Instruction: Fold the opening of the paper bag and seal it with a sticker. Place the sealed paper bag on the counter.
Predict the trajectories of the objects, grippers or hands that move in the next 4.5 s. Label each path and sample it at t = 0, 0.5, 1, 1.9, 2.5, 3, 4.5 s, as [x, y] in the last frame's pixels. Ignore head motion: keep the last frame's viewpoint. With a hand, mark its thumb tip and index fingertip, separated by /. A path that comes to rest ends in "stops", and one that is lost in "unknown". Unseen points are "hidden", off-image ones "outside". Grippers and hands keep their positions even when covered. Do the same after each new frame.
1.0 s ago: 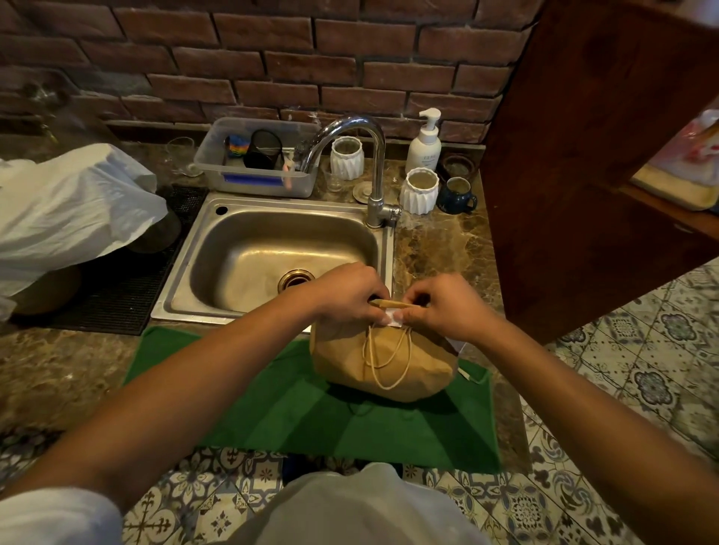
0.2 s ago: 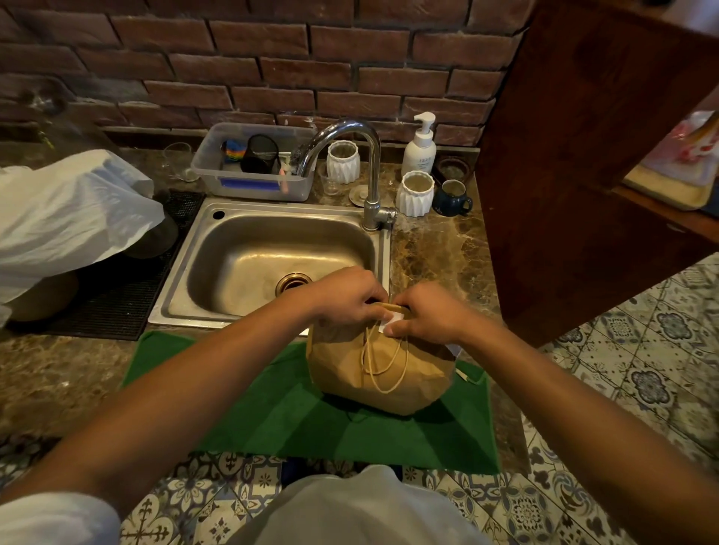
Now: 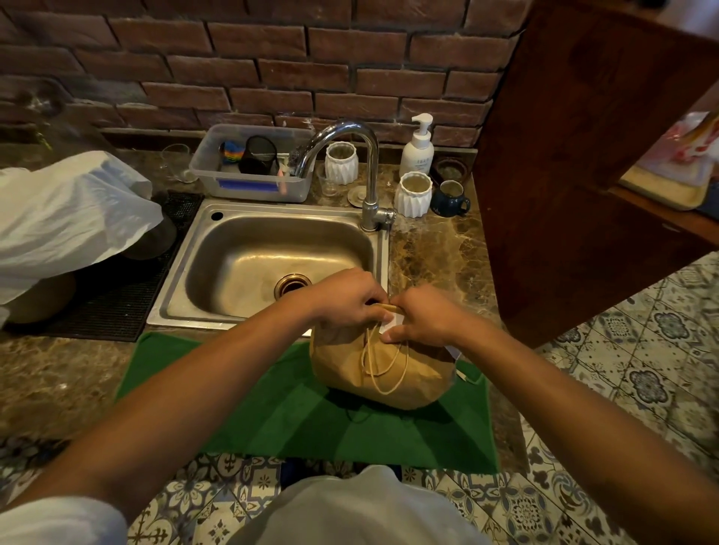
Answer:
left hand: [392, 316]/[378, 319] [382, 329]/[362, 322] [382, 320]/[363, 323] [385, 331]/[367, 328] [387, 316]/[370, 325] [344, 304]/[341, 306] unknown
right hand: [378, 335]/[387, 319] [385, 319]/[394, 328] [392, 330]/[399, 325] [396, 330]/[400, 328] [385, 319]/[392, 325] [427, 308]/[433, 314] unknown

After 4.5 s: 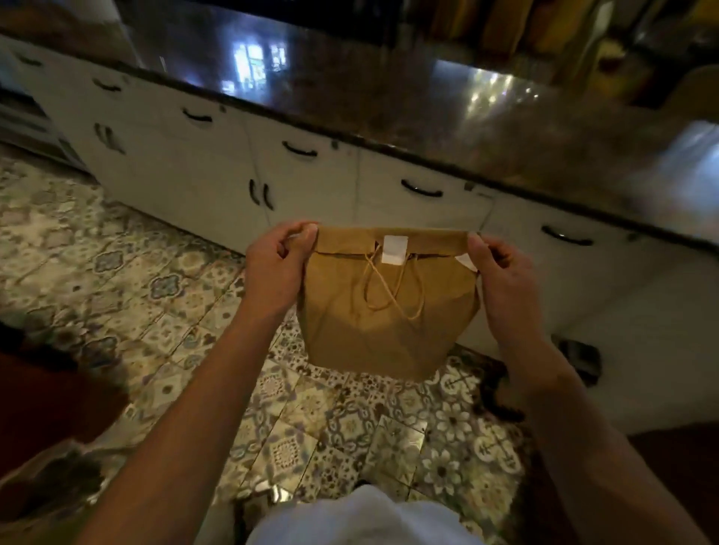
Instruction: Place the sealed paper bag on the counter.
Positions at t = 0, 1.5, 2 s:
brown paper bag: [388, 303] [532, 77] [533, 76]
left hand: [310, 229]/[319, 228] [510, 31]/[510, 31] [510, 32]/[509, 29]
right hand: [475, 237]/[461, 238] [593, 46]/[587, 51] [594, 39]/[590, 42]

